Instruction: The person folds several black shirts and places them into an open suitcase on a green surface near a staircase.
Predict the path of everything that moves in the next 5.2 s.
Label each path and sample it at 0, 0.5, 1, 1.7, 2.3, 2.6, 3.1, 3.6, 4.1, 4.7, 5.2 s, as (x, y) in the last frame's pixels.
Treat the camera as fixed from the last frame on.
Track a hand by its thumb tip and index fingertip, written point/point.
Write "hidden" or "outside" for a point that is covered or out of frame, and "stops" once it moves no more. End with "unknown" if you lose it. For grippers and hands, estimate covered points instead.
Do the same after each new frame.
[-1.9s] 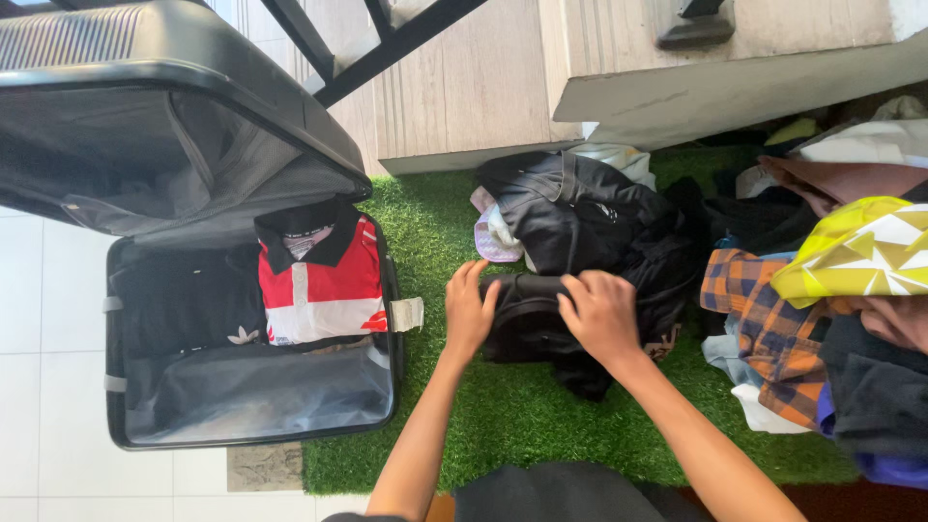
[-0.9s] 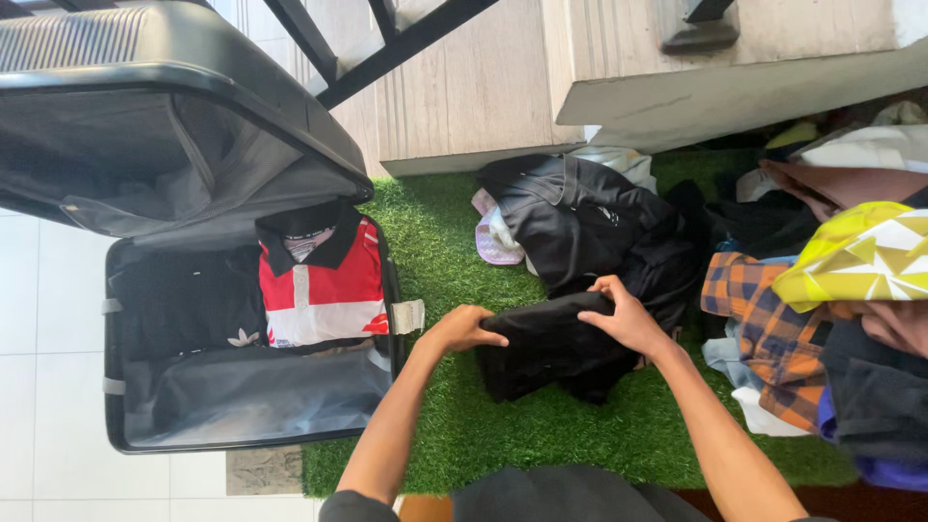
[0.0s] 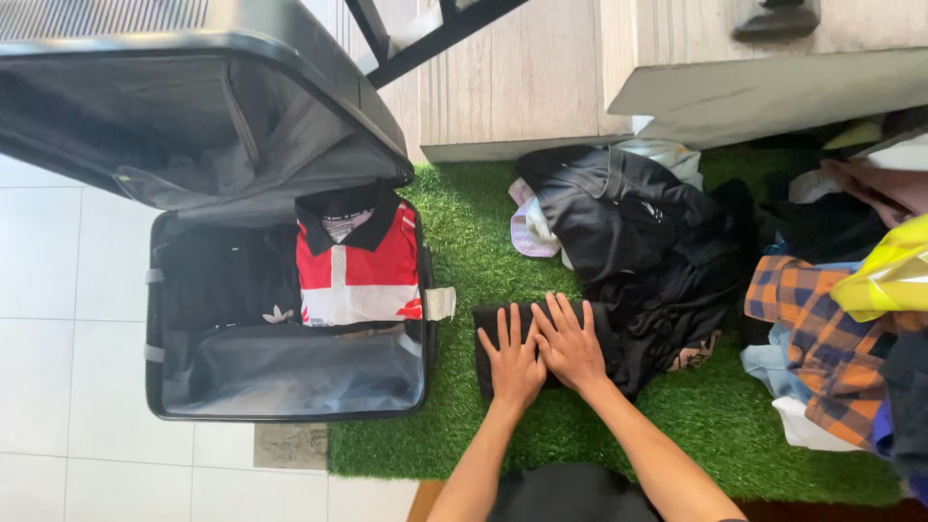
plain black T-shirt: (545, 345) (551, 345) (553, 352) (554, 361) (550, 354) (563, 385) (445, 386) (239, 316) (239, 268) (214, 270) (219, 271)
left hand: (541, 341)/(533, 310) (547, 342)/(518, 309) (532, 345)/(523, 312) (535, 352)/(523, 323) (553, 379)/(552, 344) (571, 402)/(559, 360) (371, 387)/(407, 362) (219, 319)/(216, 290) (218, 263)/(202, 242) (198, 273)/(166, 242) (251, 259)/(227, 228)
right hand: (536, 329)/(536, 298) (565, 340)/(585, 301) (534, 356)/(542, 313) (593, 334)/(623, 303) (648, 364)/(594, 345) (598, 375)/(599, 340) (518, 365)/(512, 335) (323, 302)/(329, 274) (318, 274)/(337, 237) (309, 267)/(331, 234) (276, 288)/(288, 247)

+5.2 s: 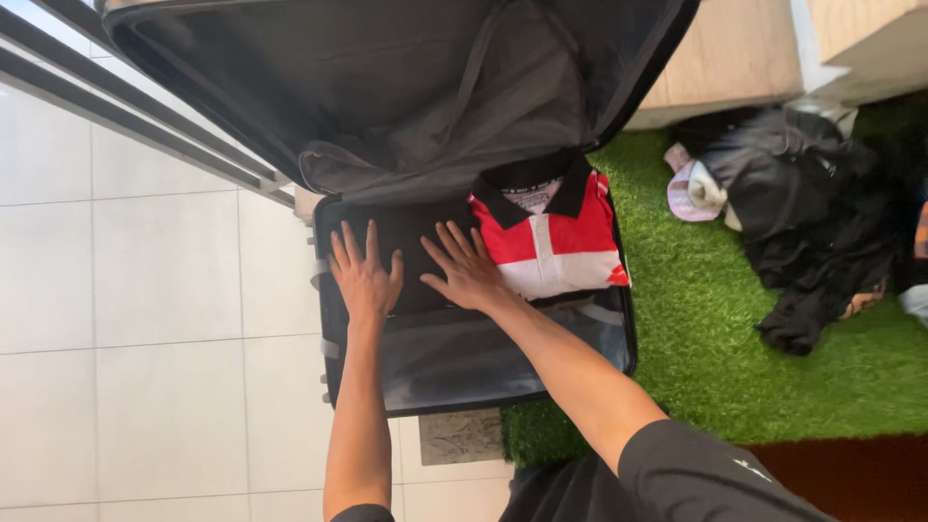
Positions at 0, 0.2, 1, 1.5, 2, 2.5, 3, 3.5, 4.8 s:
black T-shirt with gold crest: (824, 276) (824, 276) (824, 276) (835, 268) (858, 285) (896, 378) outside outside (805, 314)
left hand: (397, 254)/(369, 223) (395, 251)/(367, 219) (739, 359)/(724, 323) (760, 353)/(738, 329) (682, 326)/(692, 324) (689, 314)/(702, 306) outside/(918, 301) outside (894, 427)/(869, 398)
right hand: (424, 284)/(427, 240) (438, 285)/(435, 240) (747, 349)/(755, 316) (797, 300)/(811, 285) (872, 332)/(879, 332) outside/(916, 489) outside outside (794, 298)/(784, 286)

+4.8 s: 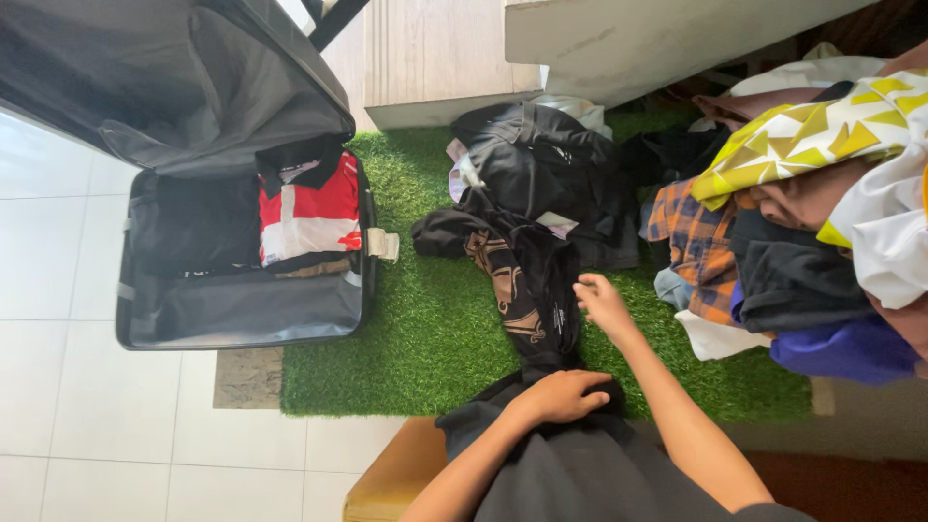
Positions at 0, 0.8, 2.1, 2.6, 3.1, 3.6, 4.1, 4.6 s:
black T-shirt with gold crest: (529, 287) (526, 287) (444, 135) (509, 242) (555, 268) (552, 261) (535, 271) (534, 251)
left hand: (605, 399)/(608, 377) (521, 292)/(523, 277) (141, 141)/(122, 144) (609, 369)/(619, 331) (502, 315)/(498, 302) (453, 289)/(434, 283) (376, 306)/(371, 296) (391, 344)/(397, 346)
right hand: (576, 286)/(582, 278) (542, 253)/(553, 240) (688, 6)/outside (545, 83)/(511, 68) (649, 318)/(657, 315) (632, 320)/(658, 318) (663, 354)/(690, 320) (620, 395)/(613, 396)

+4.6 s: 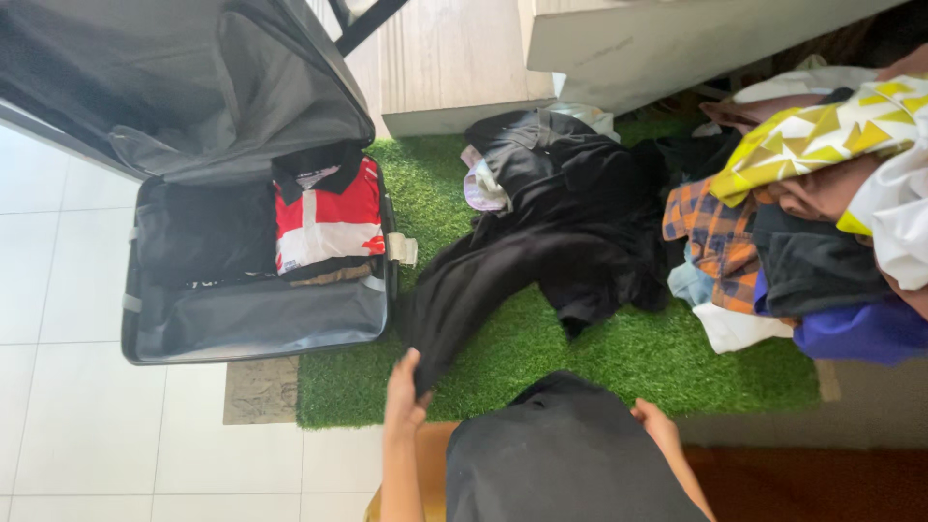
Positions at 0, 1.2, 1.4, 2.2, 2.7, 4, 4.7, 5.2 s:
black T-shirt with gold crest: (551, 254) (550, 302) (552, 300) (551, 297) (550, 286) (540, 268) (531, 281) (532, 277)
left hand: (413, 352)/(418, 354) (424, 374)/(436, 372) (424, 368)/(436, 365) (434, 371)/(444, 374) (430, 330)/(439, 329) (397, 380)/(389, 383) (395, 412)/(393, 423) (461, 302)/(453, 287)
right hand: (640, 391)/(633, 392) (635, 376)/(649, 368) (637, 376)/(647, 368) (631, 372)/(647, 365) (653, 323)/(647, 317) (678, 404)/(667, 405) (650, 386)/(674, 377) (617, 247)/(635, 222)

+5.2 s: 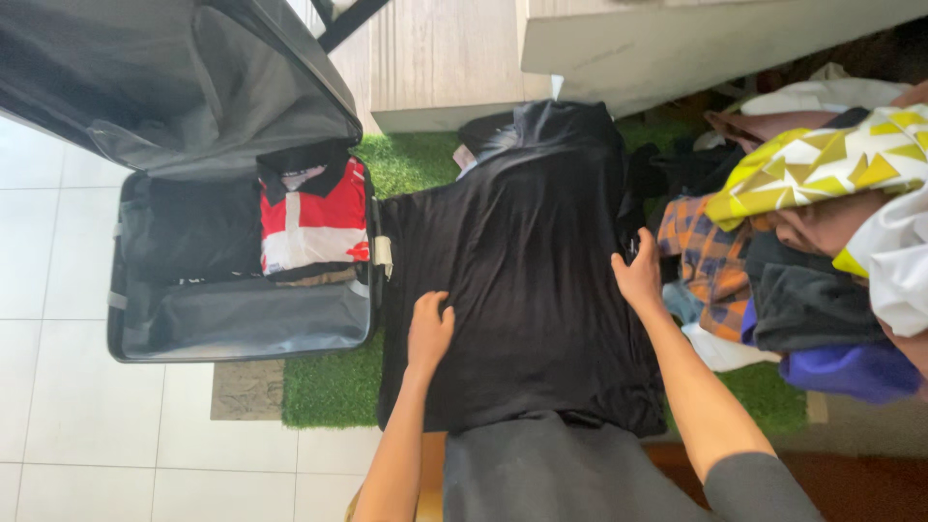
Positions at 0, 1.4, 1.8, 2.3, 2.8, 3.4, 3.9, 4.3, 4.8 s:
black T-shirt with gold crest: (525, 283) (528, 257) (525, 261) (521, 267) (514, 273) (524, 278) (523, 280) (521, 279) (517, 252)
left hand: (449, 309)/(442, 294) (412, 174)/(409, 176) (415, 188)/(402, 161) (418, 343)/(390, 338) (370, 370)/(357, 374) (389, 409)/(383, 410) (384, 410)/(376, 411) (369, 390)/(367, 378) (409, 334)/(388, 314)
right hand: (615, 256)/(635, 231) (682, 102)/(692, 96) (621, 138)/(627, 129) (635, 364)/(666, 358) (641, 375)/(637, 389) (662, 427)/(659, 428) (624, 412)/(631, 421) (676, 377)/(678, 371) (654, 278)/(661, 268)

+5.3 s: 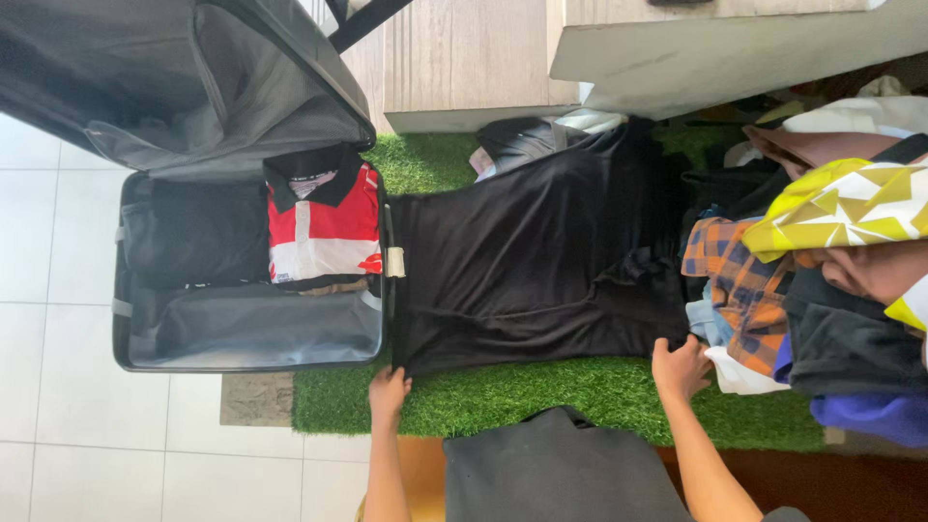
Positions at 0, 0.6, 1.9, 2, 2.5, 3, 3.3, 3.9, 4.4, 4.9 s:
black T-shirt with gold crest: (539, 264) (550, 265) (555, 292) (553, 299) (545, 301) (554, 299) (555, 299) (586, 293) (584, 298) (577, 293)
left hand: (402, 363)/(398, 360) (413, 364)/(398, 367) (426, 288)/(418, 277) (423, 288)/(418, 263) (447, 327)/(429, 332) (423, 361)/(394, 359) (428, 358)/(416, 344) (518, 358)/(510, 323) (495, 340)/(495, 330) (495, 355)/(491, 335)
right hand: (664, 339)/(694, 333) (679, 344)/(715, 341) (657, 298)/(646, 276) (653, 333)/(643, 306) (604, 297)/(611, 285) (423, 278)/(409, 258) (431, 273)/(420, 259) (512, 250)/(515, 237) (468, 263)/(480, 250) (468, 241)/(468, 231)

